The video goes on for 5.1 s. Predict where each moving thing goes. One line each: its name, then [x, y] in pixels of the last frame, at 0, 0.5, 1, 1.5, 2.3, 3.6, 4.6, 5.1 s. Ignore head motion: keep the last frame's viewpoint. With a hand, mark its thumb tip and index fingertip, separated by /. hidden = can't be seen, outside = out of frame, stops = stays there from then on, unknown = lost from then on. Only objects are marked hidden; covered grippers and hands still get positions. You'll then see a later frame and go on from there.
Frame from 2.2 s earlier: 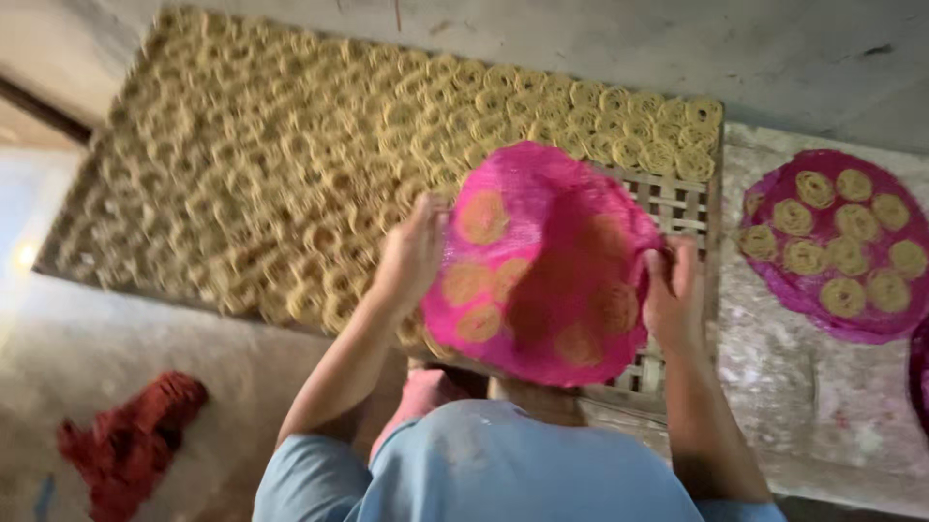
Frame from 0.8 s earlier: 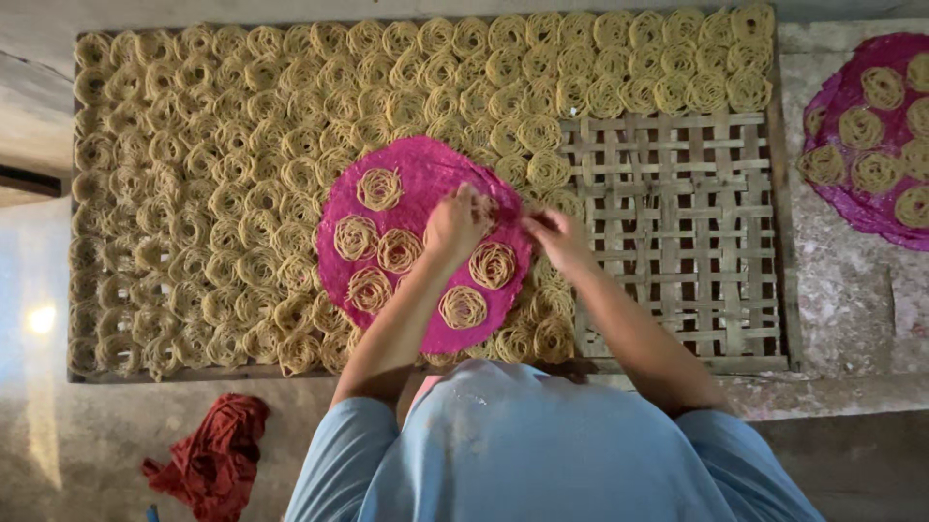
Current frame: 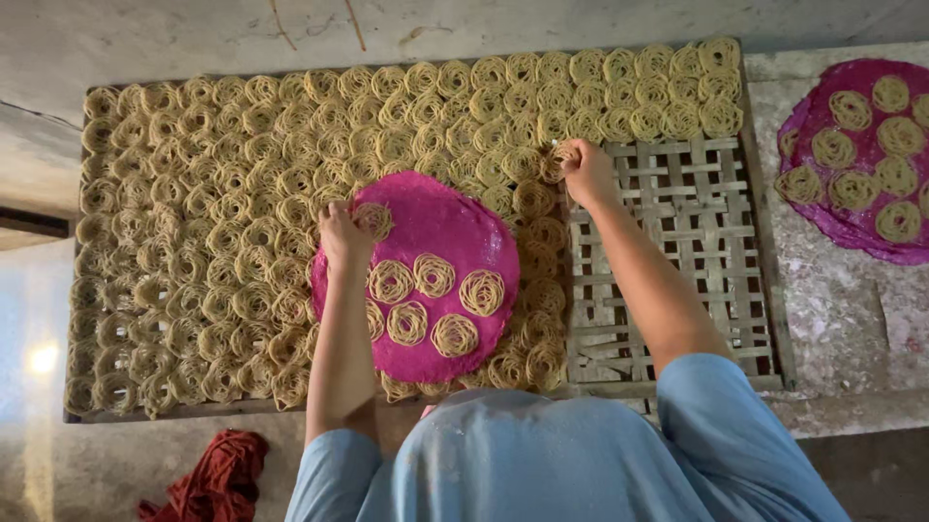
yellow noodle nest: [372, 222] [372, 222] [529, 185] [585, 162] stops
yellow noodle nest: [482, 291] [482, 291] [482, 291] [483, 296] [621, 162] stops
yellow noodle nest: [433, 274] [433, 274] [433, 274] [433, 274] [433, 279] [653, 154] stops
yellow noodle nest: [346, 271] [346, 271] [346, 271] [346, 271] [346, 271] [360, 269] [483, 236] [697, 148]
yellow noodle nest: [389, 280] [389, 280] [389, 280] [389, 280] [389, 280] [389, 280] [420, 277] hidden
left hand: [362, 215]/[335, 199] [367, 213]/[345, 211] [511, 231]/[489, 198] [473, 287]/[464, 274] [427, 271]/[424, 242] [360, 279]/[337, 255] [421, 271]/[406, 248] [435, 283]/[428, 257]
right hand: [562, 154]/[566, 137] [563, 154]/[569, 140] [545, 179]/[538, 173] [597, 149]/[599, 135] [624, 149]/[626, 130] [658, 145]/[655, 142] [492, 226]/[486, 216] [712, 134]/[726, 114]

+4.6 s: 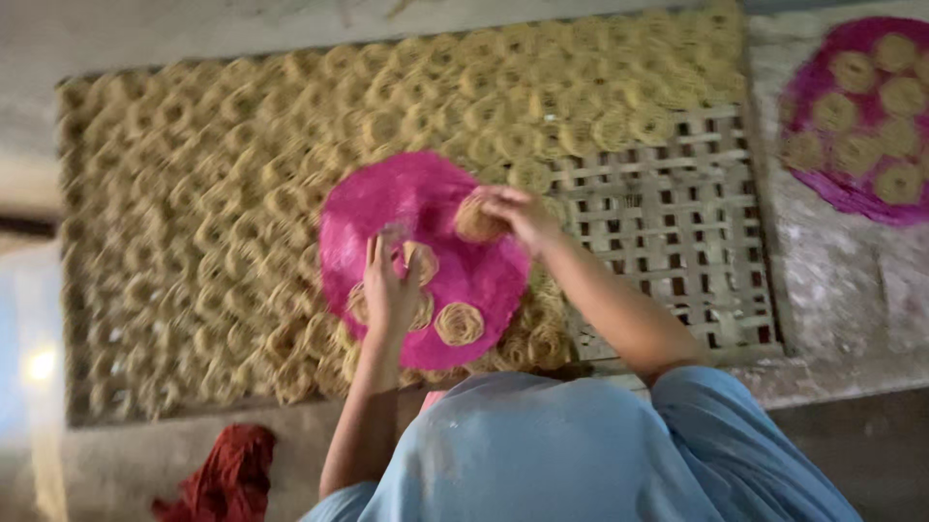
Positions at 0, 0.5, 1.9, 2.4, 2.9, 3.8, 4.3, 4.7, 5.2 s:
yellow noodle nest: [479, 218] [695, 117] [687, 120] stops
yellow noodle nest: [417, 262] hidden [538, 251] [534, 254] [534, 255] [721, 113] stops
yellow noodle nest: [459, 323] [459, 323] [459, 323] [459, 323] [459, 323] [484, 315] [524, 239] [560, 167] [565, 168]
left hand: [417, 256]/[400, 233] [432, 267]/[423, 242] [489, 279]/[494, 254] [447, 329]/[445, 309] [451, 324]/[447, 313] [476, 310]/[474, 313] [528, 258]/[521, 234] [377, 292]/[363, 266] [388, 300]/[383, 299]
right hand: [487, 207]/[480, 197] [710, 100]/[725, 79] [582, 218]/[578, 221] [533, 251]/[542, 249] [532, 251]/[536, 245] [731, 84]/[747, 75] [540, 218]/[522, 228] [564, 158]/[564, 152] [486, 245]/[485, 241]

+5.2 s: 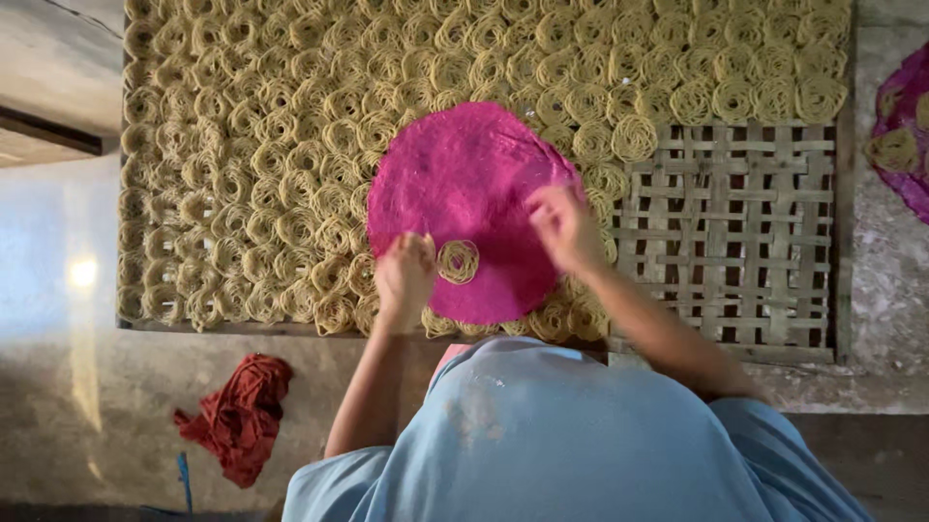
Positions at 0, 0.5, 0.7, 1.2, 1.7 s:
yellow noodle nest: [417, 254] [651, 157] [665, 140] stops
yellow noodle nest: [457, 261] [460, 258] [457, 260] [506, 257] [711, 134]
left hand: [428, 252]/[423, 249] [465, 269]/[458, 235] [454, 263]/[439, 233] [520, 264]/[515, 255] [555, 291]/[551, 238]
right hand: [537, 208]/[535, 204] [658, 149]/[652, 144] [673, 133]/[681, 120] [552, 238]/[540, 241] [717, 128]/[719, 116]

